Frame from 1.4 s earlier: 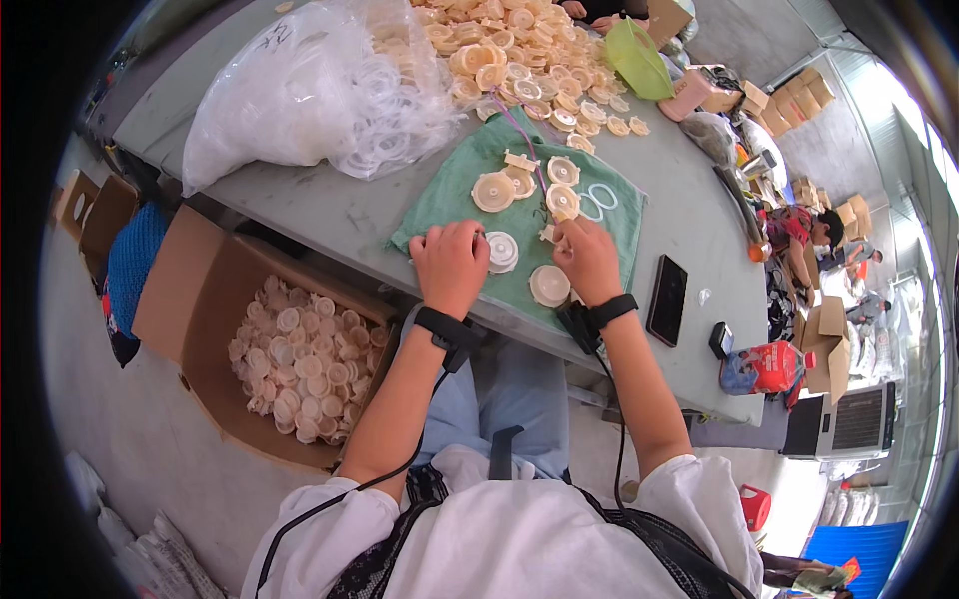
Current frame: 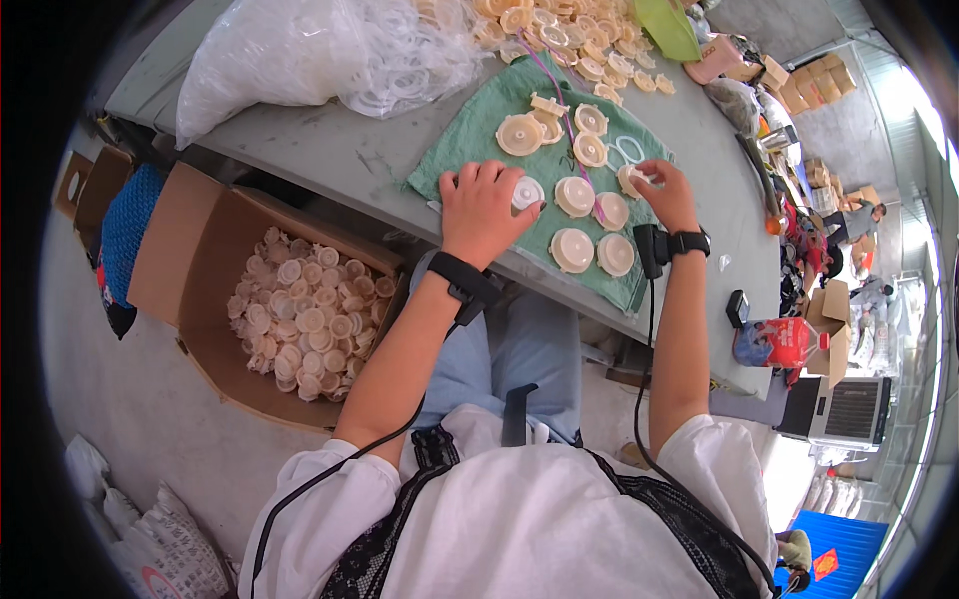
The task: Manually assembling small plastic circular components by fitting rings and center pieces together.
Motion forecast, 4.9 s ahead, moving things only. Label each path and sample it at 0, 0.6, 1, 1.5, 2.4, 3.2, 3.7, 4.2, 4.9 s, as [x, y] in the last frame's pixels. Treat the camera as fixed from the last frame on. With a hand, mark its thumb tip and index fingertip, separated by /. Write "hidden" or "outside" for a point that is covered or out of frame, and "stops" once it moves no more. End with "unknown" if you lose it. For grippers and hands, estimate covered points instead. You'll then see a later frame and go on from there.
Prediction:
translucent silicone ring: [616, 159] [623, 149] [638, 136] [583, 243] [561, 252] [560, 246] [569, 247] stops
right hand: [632, 183]/[637, 172] [628, 148]/[624, 150] [646, 140]/[639, 138] [592, 261]/[604, 241] [578, 252]/[578, 250] [578, 244]/[582, 238] [585, 255]/[581, 244] [584, 254]/[580, 239] [607, 252]/[635, 233]

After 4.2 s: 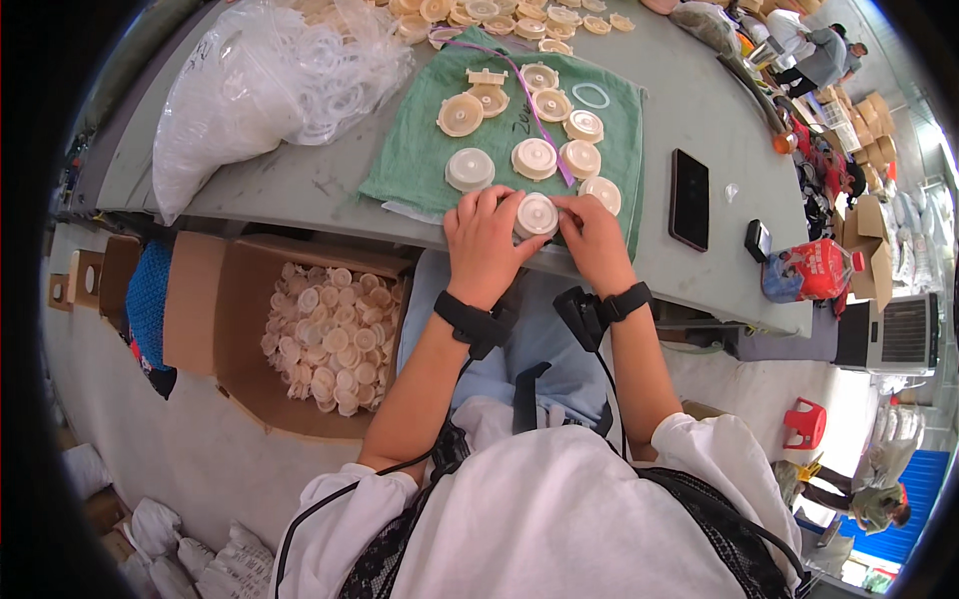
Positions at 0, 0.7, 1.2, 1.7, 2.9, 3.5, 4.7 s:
cream plastic lid: [536, 216] [535, 216] [521, 215] [308, 366] hidden hidden hidden
cream plastic lid: [599, 195] [598, 197] [574, 201] [318, 329] hidden hidden hidden
cream plastic lid: [460, 115] [460, 115] [460, 115] [460, 115] [469, 124] [445, 144] [435, 139]
translucent silicone ring: [536, 214] [535, 214] [521, 214] [308, 366] hidden hidden hidden
translucent silicone ring: [590, 96] [590, 96] [590, 96] [590, 96] [590, 96] [587, 101] [464, 165]
left hand: [540, 243]/[523, 197] [543, 238]/[527, 192] [530, 239]/[512, 191] [313, 369]/[283, 341] [460, 141]/[449, 117] [431, 170]/[436, 122] [451, 175]/[447, 158]
right hand: [563, 217]/[556, 203] [586, 209]/[610, 182] [558, 219]/[590, 174] [344, 320]/[326, 274] [598, 88]/[601, 82] [598, 103]/[609, 98] [495, 164]/[497, 154]

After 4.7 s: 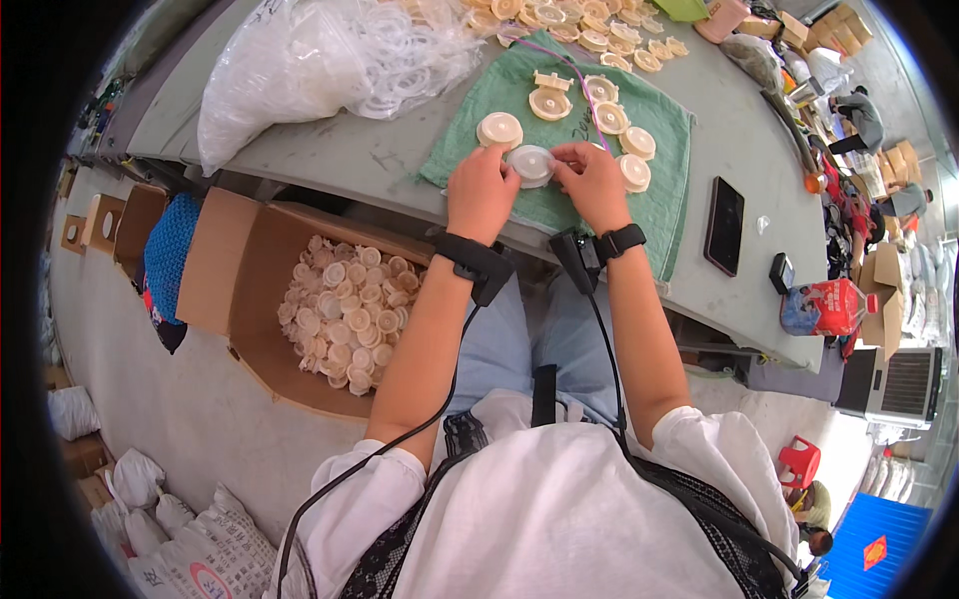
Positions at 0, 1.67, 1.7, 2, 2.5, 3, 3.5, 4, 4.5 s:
translucent silicone ring: [530, 162] [537, 174] [535, 173] [533, 173] [515, 165] [495, 156] [483, 159] [498, 163] [520, 169]
bunch of translucent silicone rings: hidden hidden hidden hidden hidden hidden hidden [532, 22] [613, 206]
left hand: [509, 170]/[507, 153] [527, 177]/[513, 162] [531, 184]/[517, 164] [534, 195]/[518, 158] [534, 193]/[510, 157] [549, 198]/[520, 166] [553, 198]/[522, 160] [545, 194]/[518, 159] [530, 192]/[508, 156]
right hand: [552, 166]/[554, 157] [560, 179]/[561, 169] [561, 181]/[561, 171] [557, 185]/[557, 167] [539, 104]/[536, 84] [404, 36]/[401, 27] [425, 4]/outside [581, 28]/[569, 14] [617, 200]/[629, 176]

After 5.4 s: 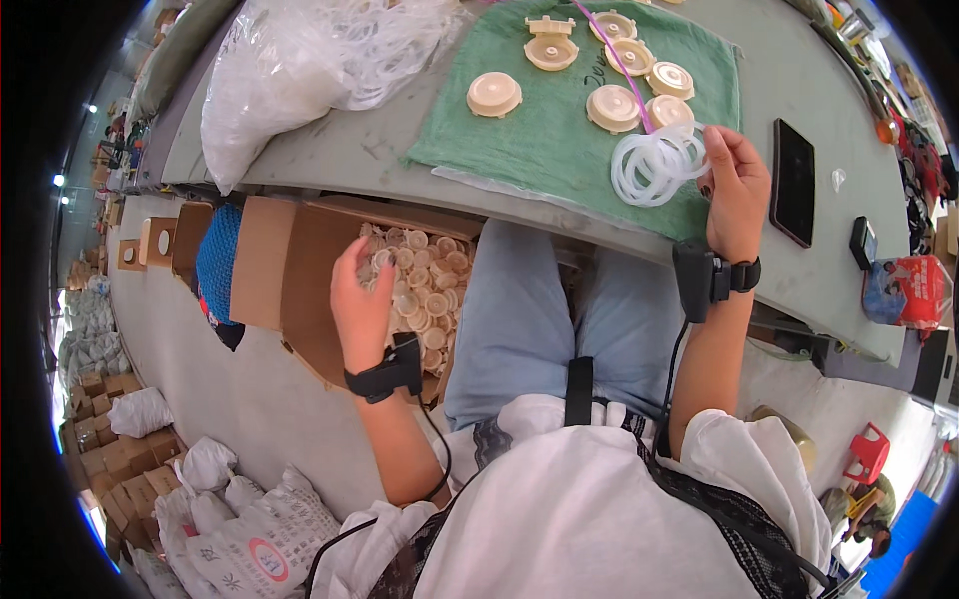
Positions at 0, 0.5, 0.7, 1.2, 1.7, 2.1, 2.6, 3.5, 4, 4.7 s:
cream plastic lid: [493, 94] [503, 95] [540, 145] [556, 164] [558, 164] [556, 164] [555, 166] [555, 167] [553, 166] [491, 135]
translucent silicone ring: [685, 147] [736, 122] [720, 131] [562, 173] [553, 162] [552, 160] [550, 159] [554, 166] [552, 165] [490, 135]
left hand: [386, 268]/[362, 238] [506, 110]/[491, 73] [541, 167]/[535, 120] [550, 179]/[529, 133] [534, 168]/[531, 149] [528, 158]/[523, 146] [523, 141]/[520, 141] [521, 152]/[513, 143] [555, 196]/[535, 146] [537, 161]/[496, 115]
right hand: [710, 130]/[701, 130] [735, 131]/[726, 122] [734, 138]/[735, 120] [588, 156]/[587, 145] [580, 152]/[580, 144] [582, 149]/[583, 143] [580, 140]/[585, 137] [577, 144]/[584, 142] [586, 157]/[579, 148] [661, 171]/[665, 146]

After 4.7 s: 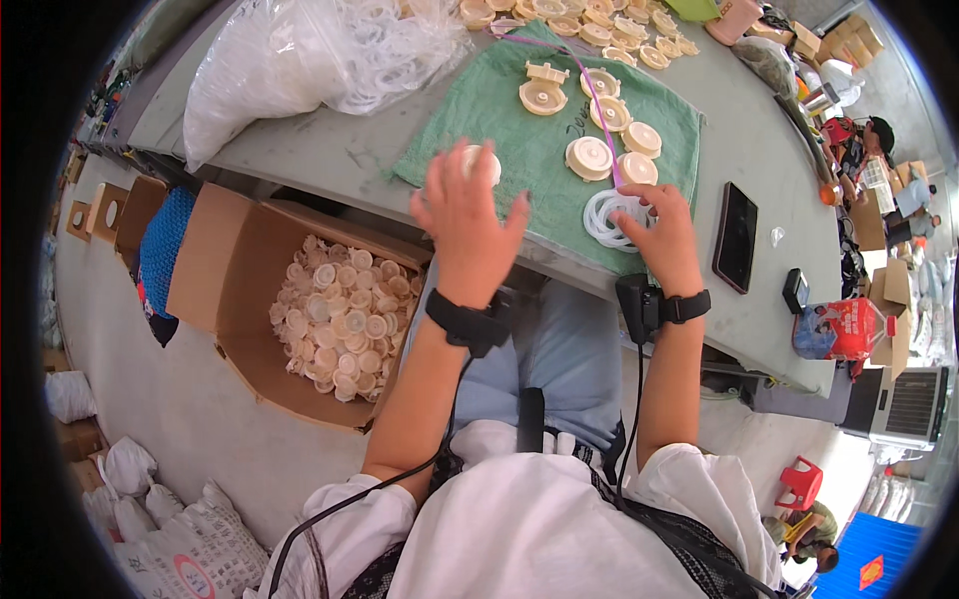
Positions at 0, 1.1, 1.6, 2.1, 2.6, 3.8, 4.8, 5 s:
translucent silicone ring: hidden [602, 192] [610, 194] [631, 182] [628, 192] [628, 188] [647, 179] [675, 181]
left hand: [511, 196]/[484, 147] [577, 195]/[573, 185] [584, 201]/[584, 185] [604, 271]/[614, 248] [668, 446]/[747, 376] [566, 475]/[628, 368] [523, 520]/[588, 323] [509, 492]/[588, 268]
right hand: [619, 219]/[626, 197] [611, 197]/[618, 183] [609, 197]/[617, 180] [641, 175]/[637, 182] [647, 167]/[632, 183] [639, 163]/[630, 181] [659, 163]/[644, 168] [693, 179]/[672, 179]

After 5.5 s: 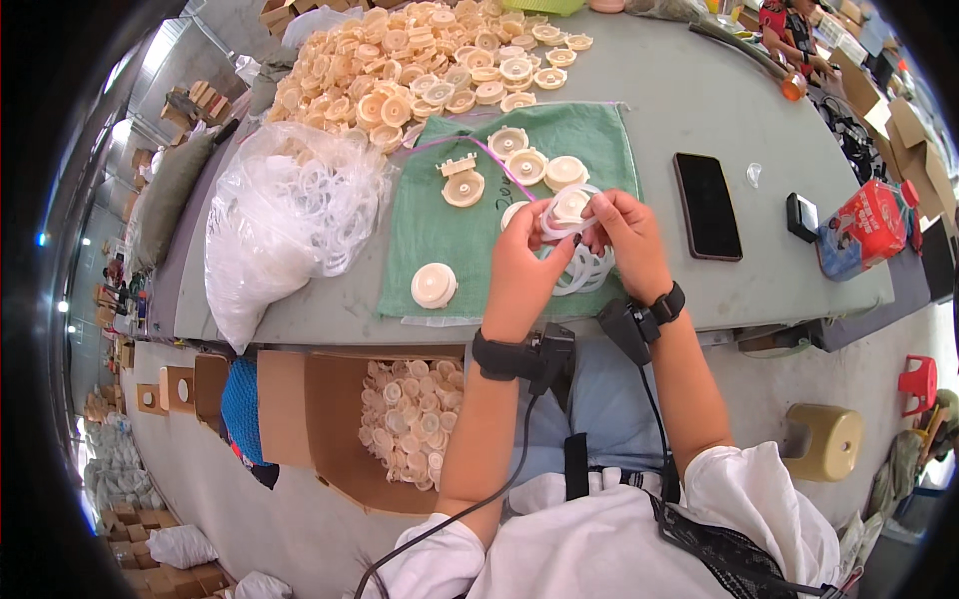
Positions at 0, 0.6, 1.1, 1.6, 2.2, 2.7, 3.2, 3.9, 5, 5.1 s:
translucent silicone ring: [571, 211] [531, 219] [522, 219] [523, 219] [522, 214] [523, 218] [523, 218] [525, 219] hidden hidden
left hand: [575, 240]/[557, 200] [507, 239]/[485, 208] [505, 223]/[501, 217] [508, 224]/[501, 223] [503, 212]/[500, 215] [500, 195]/[490, 209] outside/[735, 516] [557, 325]/[558, 306] [531, 191]/[529, 185] [553, 191]/[550, 188]
right hand: [599, 198]/[585, 219] [563, 199]/[542, 211] [544, 211]/[546, 206] [551, 216]/[556, 207] [549, 198]/[540, 191] [544, 191]/[546, 186] [548, 181]/[554, 178] [547, 228]/[558, 219] [581, 177]/[580, 173] [596, 179]/[596, 175]

